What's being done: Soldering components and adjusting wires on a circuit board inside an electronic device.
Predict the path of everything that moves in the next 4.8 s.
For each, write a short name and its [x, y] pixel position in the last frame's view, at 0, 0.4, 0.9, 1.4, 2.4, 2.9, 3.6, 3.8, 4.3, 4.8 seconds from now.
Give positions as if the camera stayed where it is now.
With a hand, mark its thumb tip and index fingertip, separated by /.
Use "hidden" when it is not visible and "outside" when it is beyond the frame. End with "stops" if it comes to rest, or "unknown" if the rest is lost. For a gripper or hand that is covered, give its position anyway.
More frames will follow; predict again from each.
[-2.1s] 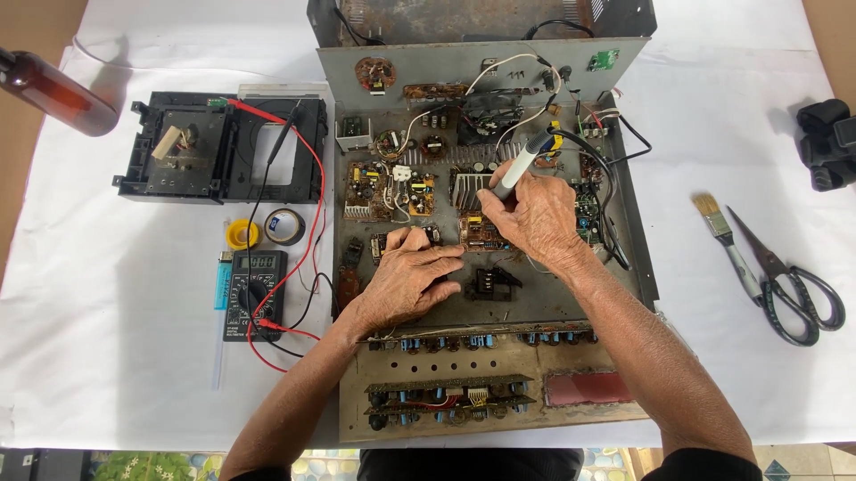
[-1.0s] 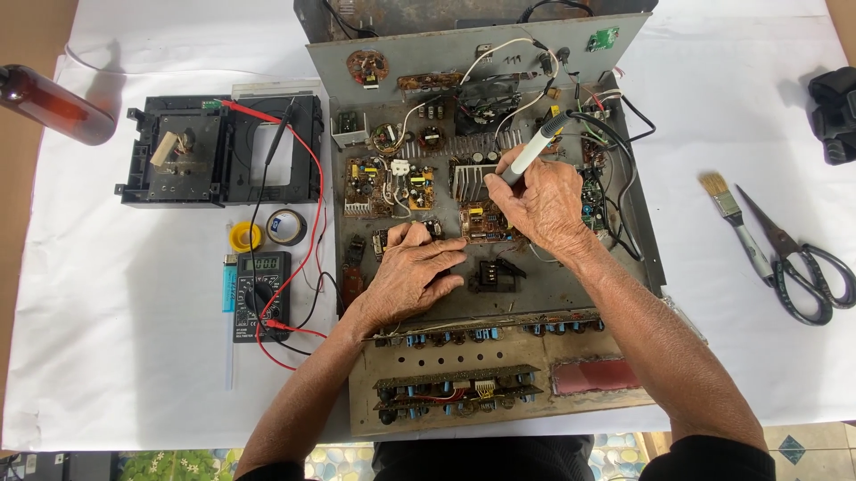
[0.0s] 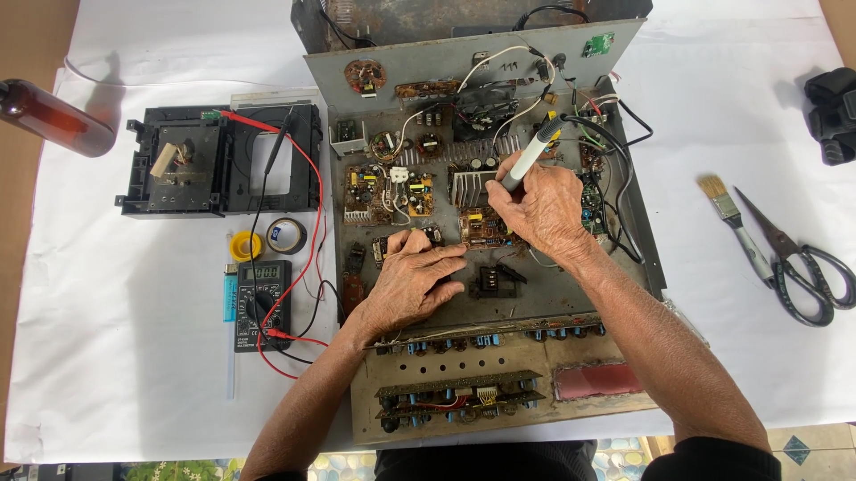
white and gray soldering iron: [528, 158] [529, 157] [528, 157] [526, 155] [531, 151] [527, 154] [521, 152] [523, 153] [517, 158] [506, 171]

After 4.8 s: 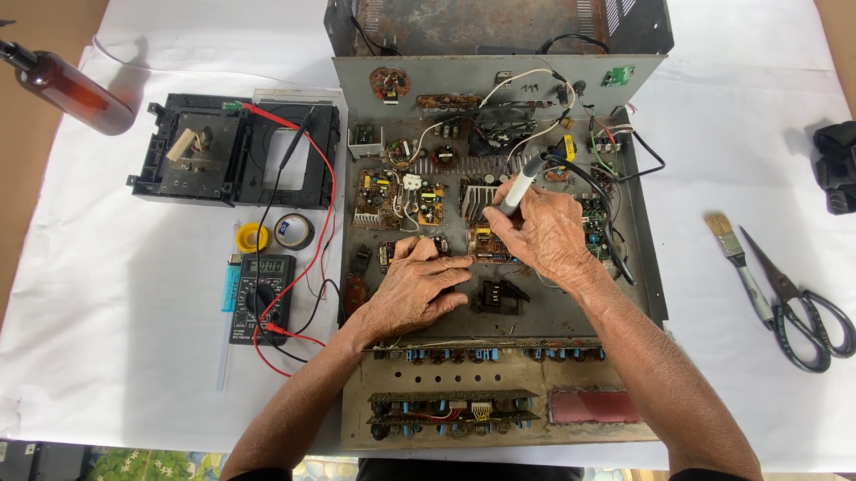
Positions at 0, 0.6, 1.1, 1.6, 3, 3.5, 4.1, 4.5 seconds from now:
white and gray soldering iron: [519, 188] [514, 193] [538, 177] [539, 182] [505, 170] [497, 175] stops
right hand: [489, 218]/[506, 220] [485, 221]/[498, 214] [496, 209]/[505, 211] [474, 209]/[494, 218] [460, 197]/[479, 204] [460, 198]/[464, 183] [455, 195]/[464, 177] [459, 189]/[467, 177]

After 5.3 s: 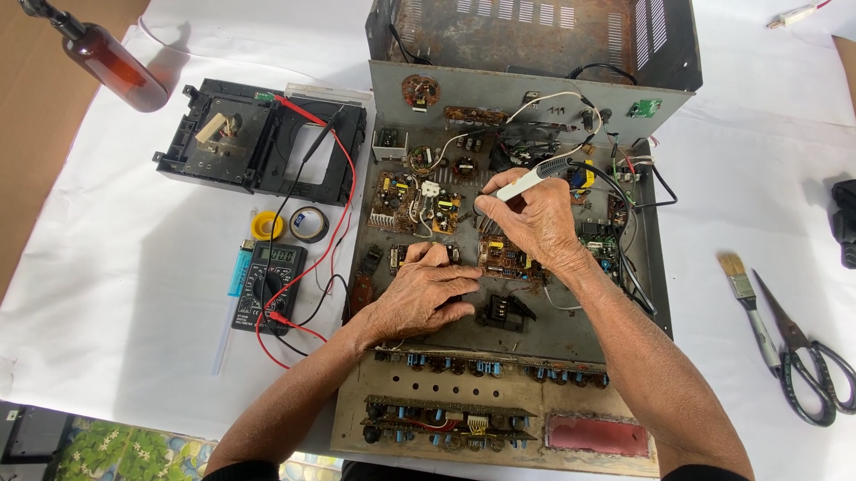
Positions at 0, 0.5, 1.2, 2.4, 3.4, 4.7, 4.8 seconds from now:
white and gray soldering iron: [520, 184] [520, 188] [515, 190] [510, 195] [520, 185] [492, 252] [495, 250]
right hand: [482, 194]/[489, 200] [478, 198]/[492, 194] [476, 200]/[485, 191] [466, 213]/[481, 191] [479, 200]/[487, 185] [463, 253]/[463, 232] [468, 250]/[469, 232]

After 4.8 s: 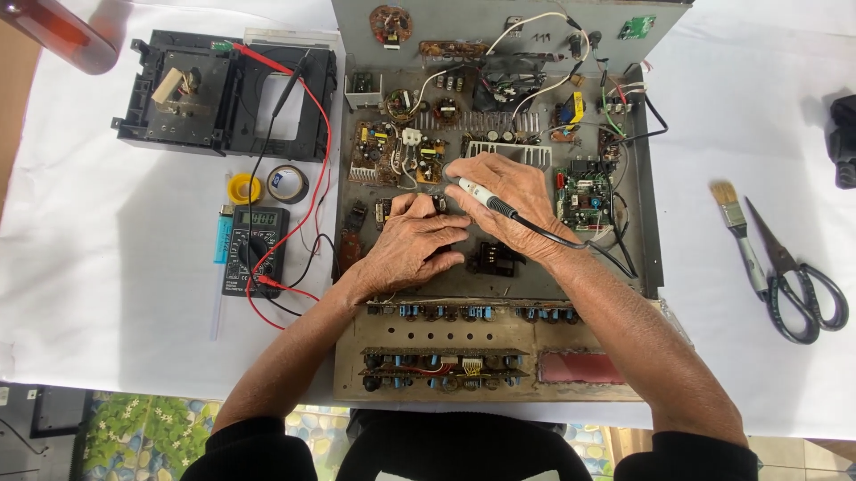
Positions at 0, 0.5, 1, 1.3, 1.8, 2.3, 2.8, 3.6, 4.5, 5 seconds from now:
white and gray soldering iron: [479, 194] [498, 182] [497, 178] [496, 177] [502, 161] [512, 156] [494, 157] [481, 150] [494, 145] [500, 141]
right hand: [451, 196]/[451, 177] [464, 189]/[465, 173] [473, 182]/[471, 163] [472, 181]/[469, 159] [478, 168]/[474, 144] [484, 169]/[477, 141] [478, 159]/[475, 132] [461, 155]/[471, 134] [460, 176]/[460, 140] [454, 161]/[459, 135]

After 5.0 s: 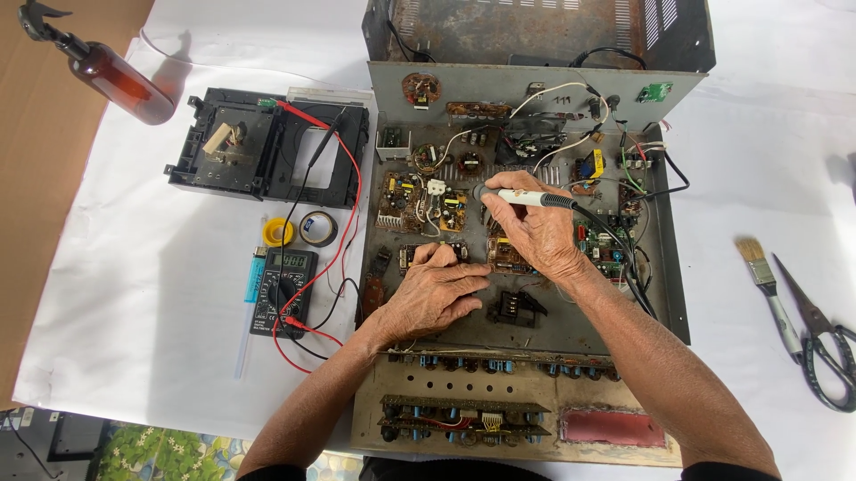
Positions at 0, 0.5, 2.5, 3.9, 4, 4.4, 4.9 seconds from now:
white and gray soldering iron: [523, 198] [510, 202] [524, 206] [513, 209] [518, 212] [526, 229] [536, 229]
right hand: [477, 216]/[483, 190] [475, 216]/[484, 193] [481, 204]/[503, 196] [478, 216]/[497, 205] [484, 219]/[503, 208] [492, 229]/[509, 218] [494, 233]/[511, 222]

